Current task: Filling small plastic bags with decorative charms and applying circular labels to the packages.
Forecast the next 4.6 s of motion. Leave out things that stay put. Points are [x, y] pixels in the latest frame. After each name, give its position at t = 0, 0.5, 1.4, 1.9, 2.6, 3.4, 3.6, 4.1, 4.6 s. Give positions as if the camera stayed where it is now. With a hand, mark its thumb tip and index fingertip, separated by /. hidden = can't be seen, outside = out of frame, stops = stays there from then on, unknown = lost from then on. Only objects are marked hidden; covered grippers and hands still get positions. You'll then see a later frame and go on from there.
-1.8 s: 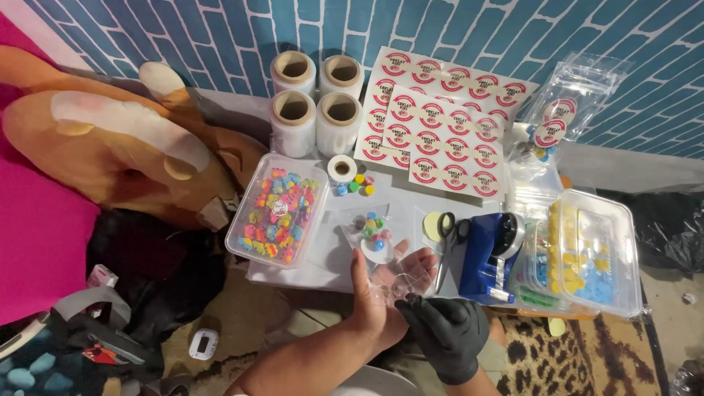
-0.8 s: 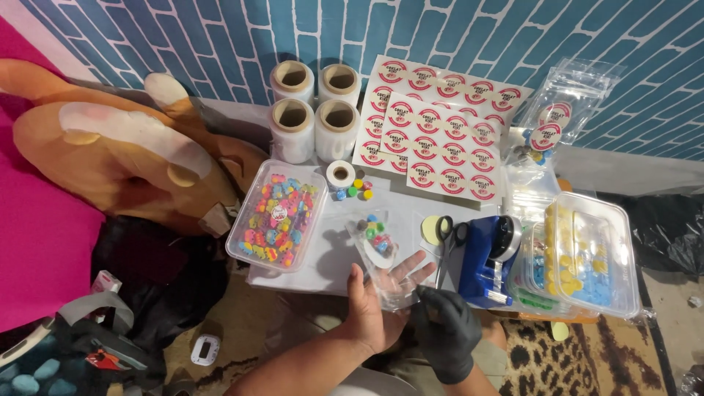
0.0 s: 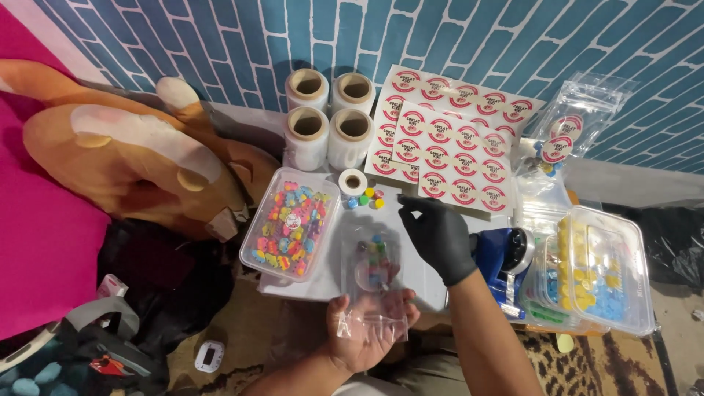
clear plastic zip bag with charms: [372, 284] [372, 285] [376, 276] [394, 269] [398, 271] [407, 278] [399, 287] [404, 285] [404, 277]
left hand: [346, 295]/[399, 287] [345, 298]/[401, 287] [351, 288]/[397, 263] [367, 269]/[419, 252] [373, 267]/[425, 256] [363, 266]/[414, 250] [359, 255]/[405, 241] [381, 245]/[407, 236] [397, 278]/[394, 245]
right hand: [403, 212]/[399, 201] [385, 197]/[373, 187] [386, 207]/[391, 201] [424, 330]/[437, 329] [403, 307]/[419, 296] [450, 306]/[453, 311] [444, 321]/[448, 317] [436, 316]/[442, 297] [437, 313]/[448, 293]

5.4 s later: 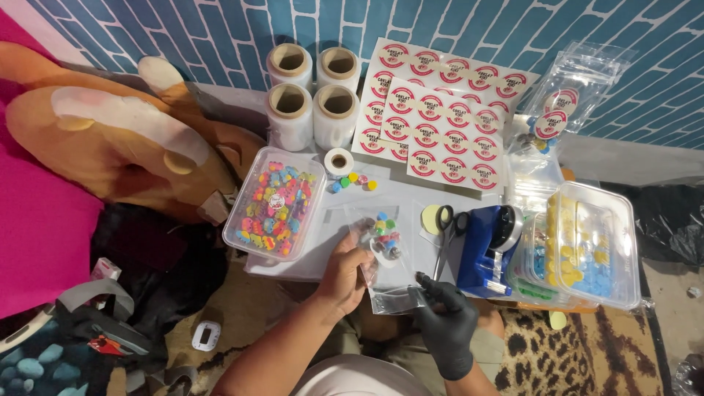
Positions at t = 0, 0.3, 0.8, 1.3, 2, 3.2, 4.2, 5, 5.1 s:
clear plastic zip bag with charms: [387, 259] [410, 253] [400, 258] [384, 253] [369, 261] [372, 263] [368, 259] stops
left hand: [370, 256]/[377, 224] [347, 231]/[366, 216] [351, 231]/[371, 218] [361, 236]/[377, 220] [341, 218]/[384, 214] [346, 219]/[394, 216] [349, 231]/[395, 219] [339, 230]/[399, 219] [341, 230]/[398, 220]
right hand: [414, 291]/[423, 275] [429, 287]/[441, 289] [420, 290]/[432, 290] [402, 290]/[414, 281] [385, 297]/[395, 281] [378, 275]/[379, 240] [396, 297]/[400, 304] [400, 295]/[394, 301] [399, 296]/[395, 307]

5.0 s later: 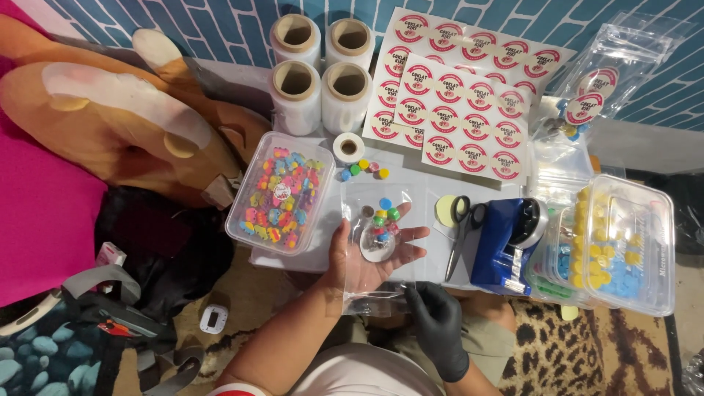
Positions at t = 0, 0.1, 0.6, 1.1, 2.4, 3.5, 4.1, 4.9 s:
clear plastic zip bag with charms: [376, 247] [376, 248] [376, 247] [378, 247] [376, 245] [383, 266] [389, 256] [370, 260]
left hand: [345, 219]/[409, 207] [347, 218]/[408, 208] [344, 214]/[406, 207] [335, 213]/[405, 204] [330, 208]/[397, 220] [339, 243]/[418, 231] [343, 255]/[439, 272] [334, 263]/[409, 265]
right hand: [408, 287]/[402, 292] [407, 288]/[402, 299] [394, 302]/[407, 307] [384, 311]/[409, 279] [396, 282]/[407, 270] [383, 334]/[407, 326] [401, 290]/[413, 288] [404, 189]/[401, 175]

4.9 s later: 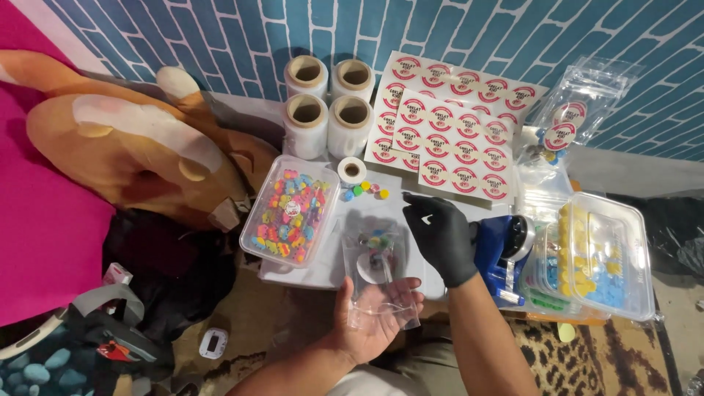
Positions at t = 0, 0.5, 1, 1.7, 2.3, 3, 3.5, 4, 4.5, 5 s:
clear plastic zip bag with charms: [378, 275] [370, 274] [372, 264] [385, 242] [387, 245] stops
round yellow charm: [383, 195] [382, 192] [393, 195] [424, 305] [400, 286] [387, 286] [388, 275] [392, 244] stops
left hand: [346, 277]/[415, 280] [337, 275]/[403, 275] [342, 271]/[410, 272] [367, 254]/[408, 233] [369, 255]/[413, 234] [365, 251]/[410, 234] [366, 254]/[410, 234] [366, 255]/[410, 233] [374, 261]/[402, 226] [372, 255]/[406, 233]
right hand: [408, 209]/[405, 197] [380, 196]/[387, 187] [390, 200]/[397, 191] [418, 306]/[436, 302] [399, 290]/[411, 284] [397, 302]/[396, 287] [381, 312]/[402, 278] [383, 310]/[401, 274] [389, 314]/[396, 279] [381, 315]/[399, 273]

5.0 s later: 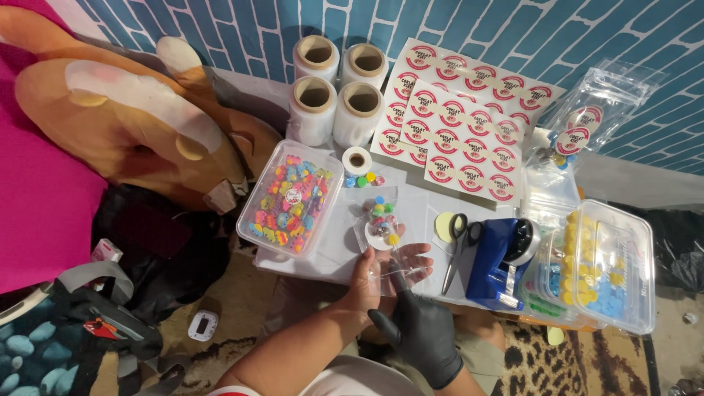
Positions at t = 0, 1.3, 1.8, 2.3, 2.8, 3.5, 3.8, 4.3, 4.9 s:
round green charm: [361, 181] [361, 181] [363, 182] [365, 182] [367, 182] [418, 303] [402, 296] [391, 282] [391, 277]
left hand: [370, 249]/[405, 229] [364, 245]/[418, 245] [364, 245]/[412, 243] [366, 247]/[412, 243] [366, 247]/[412, 241] [364, 244]/[404, 231] [366, 245]/[415, 238] [366, 246]/[410, 231] [365, 246]/[410, 229]
right hand: [374, 311]/[395, 269] [364, 180]/[371, 185] [349, 183]/[365, 184] [346, 184]/[367, 183] [369, 190]/[376, 189] [417, 303]/[425, 295] [401, 294]/[411, 291] [398, 288]/[404, 274] [399, 284]/[402, 275]

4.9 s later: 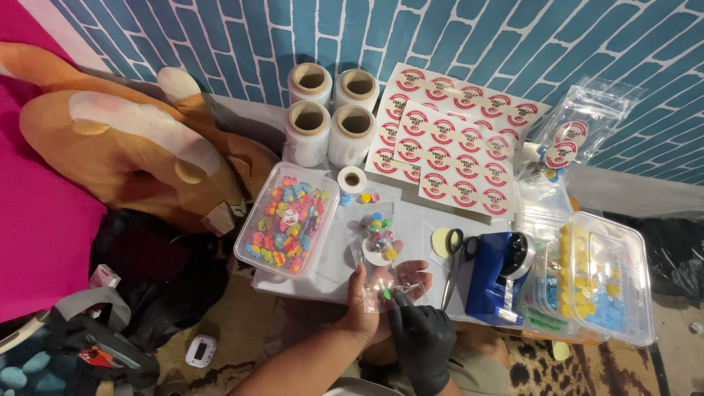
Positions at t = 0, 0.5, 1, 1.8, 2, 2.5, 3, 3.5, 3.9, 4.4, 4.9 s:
round green charm: [386, 295] [386, 293] [379, 282] [378, 275] [379, 278] [382, 275] [384, 271] [387, 268] [389, 268] [385, 262] [385, 260]
right hand: [394, 302]/[398, 293] [392, 318]/[399, 301] [384, 317]/[388, 289] [375, 318]/[396, 285] [371, 324]/[391, 279] [365, 326]/[390, 278] [359, 325]/[393, 275] [361, 327]/[395, 275] [364, 324]/[394, 282] [362, 326]/[398, 280] [354, 324]/[391, 267]

